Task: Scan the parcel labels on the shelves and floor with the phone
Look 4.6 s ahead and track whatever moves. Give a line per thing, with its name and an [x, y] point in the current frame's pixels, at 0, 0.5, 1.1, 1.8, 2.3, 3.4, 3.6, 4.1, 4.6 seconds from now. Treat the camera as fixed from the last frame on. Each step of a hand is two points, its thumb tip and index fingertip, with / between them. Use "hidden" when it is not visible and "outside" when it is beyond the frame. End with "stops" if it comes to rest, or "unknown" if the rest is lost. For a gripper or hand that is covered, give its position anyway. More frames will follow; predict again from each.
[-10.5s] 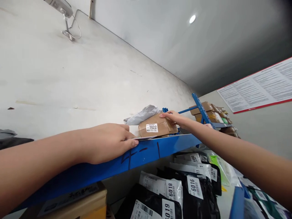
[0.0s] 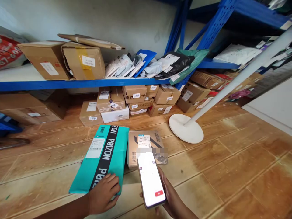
smartphone: [151, 179] [149, 167] [149, 167] [150, 166] [149, 169] [149, 170] [148, 171] [148, 173] [145, 174]
right hand: [161, 172]/[149, 164] [160, 160]/[148, 155] [151, 179]/[153, 155] [152, 168]/[152, 155] [147, 187]/[153, 159] [144, 187]/[151, 159] [147, 191]/[150, 161] [151, 170]/[149, 160] [146, 188]/[146, 164]

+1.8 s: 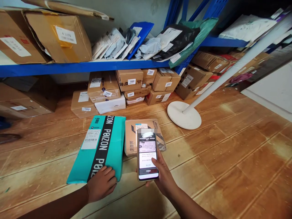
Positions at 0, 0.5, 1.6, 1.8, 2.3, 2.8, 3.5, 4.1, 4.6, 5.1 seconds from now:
smartphone: [147, 155] [146, 157] [146, 159] [145, 160] [145, 161] [142, 163] [136, 178] [135, 183] [136, 190] [122, 194]
teal POIZON box: [99, 148] [99, 148] [98, 148] [98, 149] [98, 148] [98, 148] [99, 148] [99, 149] [102, 149] [108, 150]
left hand: [116, 182]/[114, 183] [116, 182]/[114, 183] [116, 181]/[114, 183] [116, 181]/[114, 183] [116, 182]/[113, 183] [116, 181]/[113, 183] [116, 182]/[113, 183] [115, 183]/[113, 183] [93, 210]/[98, 202] [84, 173]/[80, 169]
right hand: [149, 157]/[150, 144] [144, 176]/[151, 147] [141, 176]/[149, 148] [144, 180]/[147, 149] [148, 159]/[147, 149] [143, 176]/[143, 153] [138, 195]/[136, 166] [139, 201]/[133, 168] [152, 216]/[134, 177] [128, 211]/[123, 177]

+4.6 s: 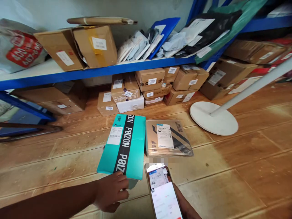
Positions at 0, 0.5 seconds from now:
smartphone: [163, 193] [148, 194]
left hand: [119, 202]/[123, 196] [109, 166]/[106, 162]
right hand: outside/[158, 179] [158, 213]/[146, 177]

